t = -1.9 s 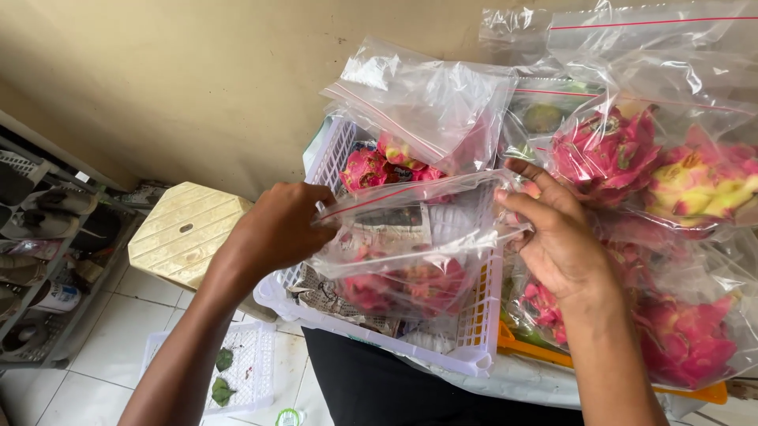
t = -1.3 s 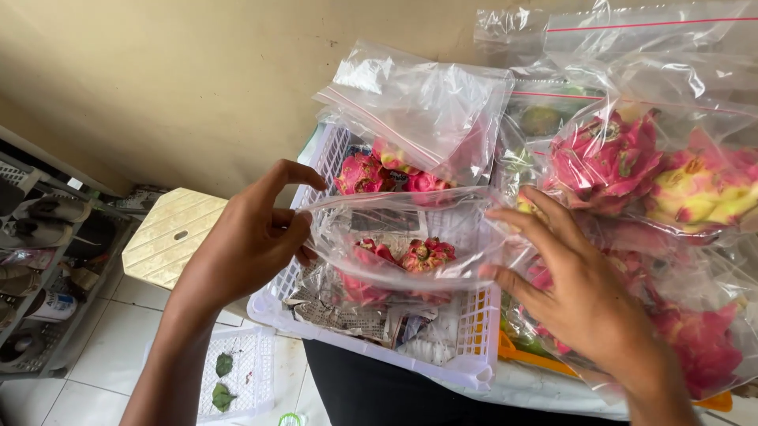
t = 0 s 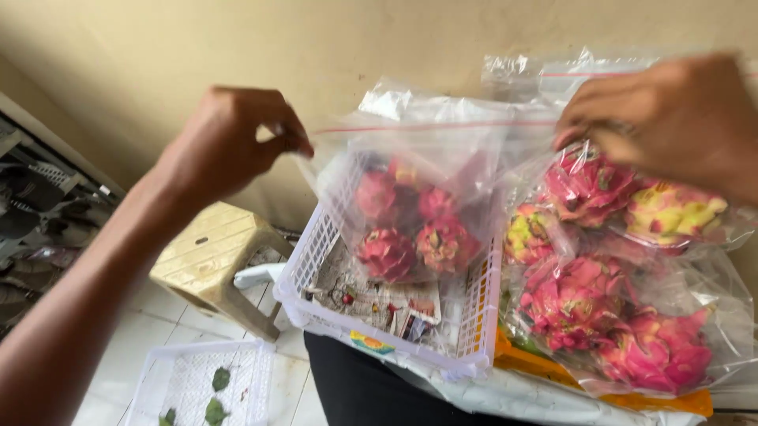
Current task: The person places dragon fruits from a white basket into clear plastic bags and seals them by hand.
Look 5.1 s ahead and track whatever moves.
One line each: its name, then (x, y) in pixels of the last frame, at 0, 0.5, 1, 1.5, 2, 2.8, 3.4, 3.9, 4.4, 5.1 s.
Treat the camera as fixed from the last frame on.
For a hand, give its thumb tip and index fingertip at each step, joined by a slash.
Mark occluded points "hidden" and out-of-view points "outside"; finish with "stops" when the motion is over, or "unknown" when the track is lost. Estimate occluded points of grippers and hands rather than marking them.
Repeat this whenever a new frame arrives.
clear zip bag with two dragon fruits: (420, 207) (423, 198) (434, 195) (461, 199) (456, 200) (453, 198) (448, 202) (444, 200) stops
left hand: (310, 143)/(308, 142) (321, 121)/(322, 128) (341, 154)/(337, 135) (429, 236)/(419, 237) (434, 240)/(421, 228) (423, 234)/(420, 234) (431, 239)/(431, 234) (419, 229)/(414, 229) (432, 235)/(430, 231) (423, 232)/(417, 234)
right hand: (571, 118)/(552, 131) (581, 107)/(562, 129) (571, 150)/(567, 145) (436, 240)/(433, 206) (442, 235)/(443, 224) (442, 229)/(445, 221) (444, 230)/(443, 227) (441, 224)/(445, 219) stops

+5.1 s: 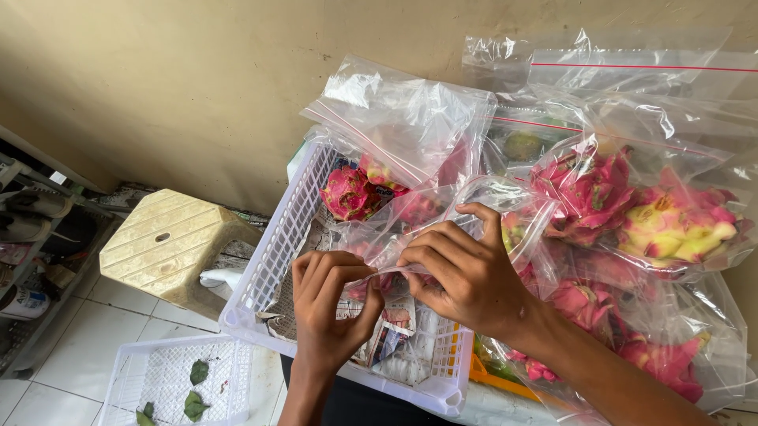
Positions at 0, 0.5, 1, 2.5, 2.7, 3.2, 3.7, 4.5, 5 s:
clear zip bag with two dragon fruits: (397, 234) (397, 236) (398, 237) (395, 248) stops
left hand: (378, 275)/(370, 279) (381, 271)/(381, 271) (380, 273)/(384, 276) (389, 274)/(394, 271) (375, 258)/(380, 274) (383, 268)/(385, 273) (384, 270)/(388, 270) (378, 259)/(377, 266) (384, 265)/(378, 262)
right hand: (403, 263)/(407, 263) (401, 265)/(404, 266) (398, 267)/(398, 264) (412, 246)/(416, 270) (405, 259)/(401, 260) (407, 260)/(406, 262) (411, 252)/(407, 260) (400, 255)/(408, 260) (398, 262)/(406, 258)

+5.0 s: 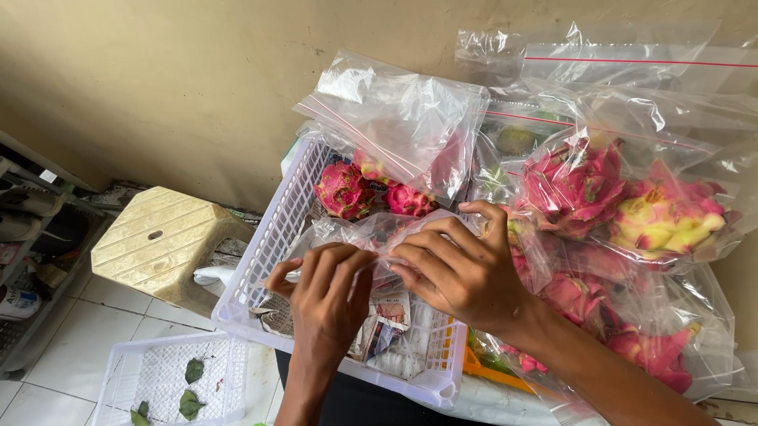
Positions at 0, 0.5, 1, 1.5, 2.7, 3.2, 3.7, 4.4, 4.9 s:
clear zip bag with two dragon fruits: (381, 243) (381, 243) (382, 242) (383, 246) (381, 246) (381, 246) (372, 251) (371, 272) (373, 276)
left hand: (376, 259)/(370, 255) (372, 258)/(373, 258) (390, 268)/(386, 254) (371, 261)/(369, 256) (381, 263)/(383, 269) (383, 261)/(384, 264) (378, 267)/(379, 269) (380, 292)/(387, 297) (369, 290)/(377, 302)
right hand: (390, 256)/(398, 251) (392, 253)/(400, 249) (418, 232)/(410, 247) (411, 243)/(407, 252) (398, 257)/(400, 264) (397, 254)/(400, 256) (396, 261)/(397, 263) (429, 271)/(439, 282) (448, 275)/(442, 286)

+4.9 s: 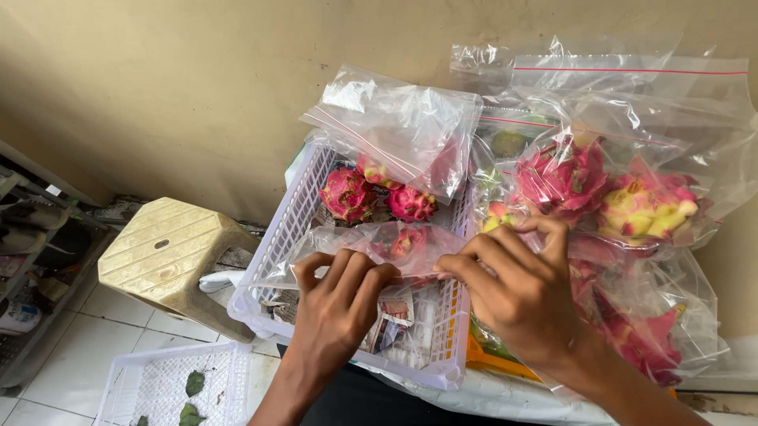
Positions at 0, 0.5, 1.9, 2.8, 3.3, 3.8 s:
clear zip bag with two dragon fruits: (385, 254) (391, 260) (363, 264) (497, 230) (650, 176) (686, 163)
left hand: (382, 265)/(389, 277) (354, 265)/(360, 277) (223, 186)/(254, 198) (192, 84)/(183, 123) unknown
right hand: (452, 253)/(448, 261) (446, 245)/(455, 268) (515, 204)/(515, 192) (624, 170)/(637, 179) unknown

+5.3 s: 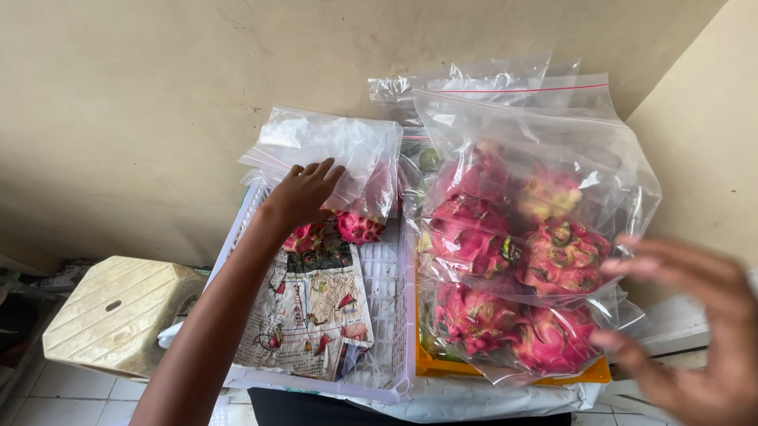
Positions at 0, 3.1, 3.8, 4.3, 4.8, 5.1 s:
bunch of large empty clear zip bags: (332, 156) (186, 150) (203, 163) (204, 167) (143, 154) (159, 149)
small empty clear zip bag: hidden (309, 274) (344, 282) (308, 295) (317, 274) (304, 288)
small empty clear zip bag: hidden (272, 302) (271, 337) stops
left hand: (328, 218)/(341, 168) outside outside outside outside outside
right hand: (593, 331)/(644, 257) (344, 239)/(338, 228) (350, 342)/(326, 316) (315, 274)/(302, 269) (356, 251)/(317, 230) (310, 350)/(283, 364)

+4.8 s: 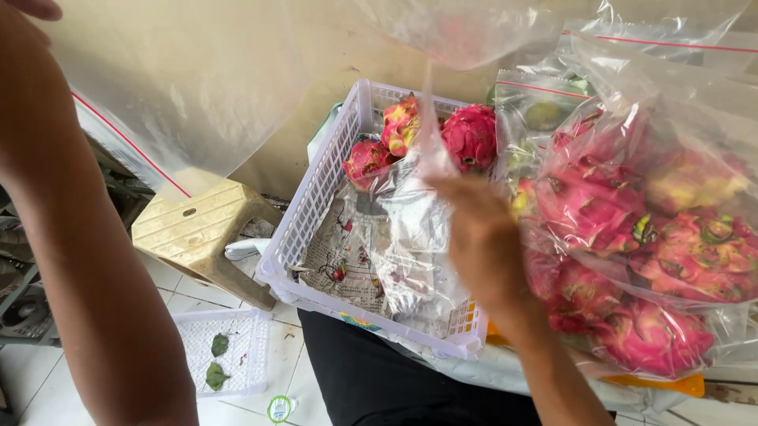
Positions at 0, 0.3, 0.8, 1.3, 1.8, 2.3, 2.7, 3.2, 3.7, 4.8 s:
bunch of large empty clear zip bags: (255, 65) (275, 60) (334, 79) hidden hidden hidden hidden hidden hidden hidden
small empty clear zip bag: (420, 225) (389, 236) (416, 252) (414, 211) (379, 203) (391, 219) (397, 204) (418, 214) stops
left hand: (9, 21)/(51, 32) (27, 20)/(73, 27) outside/(197, 51) (442, 219)/(425, 222) (440, 283)/(426, 260) (411, 234)/(394, 242) (430, 249)/(424, 215) (391, 248)/(382, 223) (393, 260)/(403, 255) (400, 261)/(412, 213)
right hand: (465, 209)/(431, 178) (387, 298)/(358, 306) (382, 311)/(388, 294) (436, 251)/(458, 222) (423, 297)/(413, 228) (461, 229)/(444, 226) (439, 234)/(445, 238) (422, 225)/(466, 217) (454, 216)/(429, 198) (444, 237)/(449, 231)

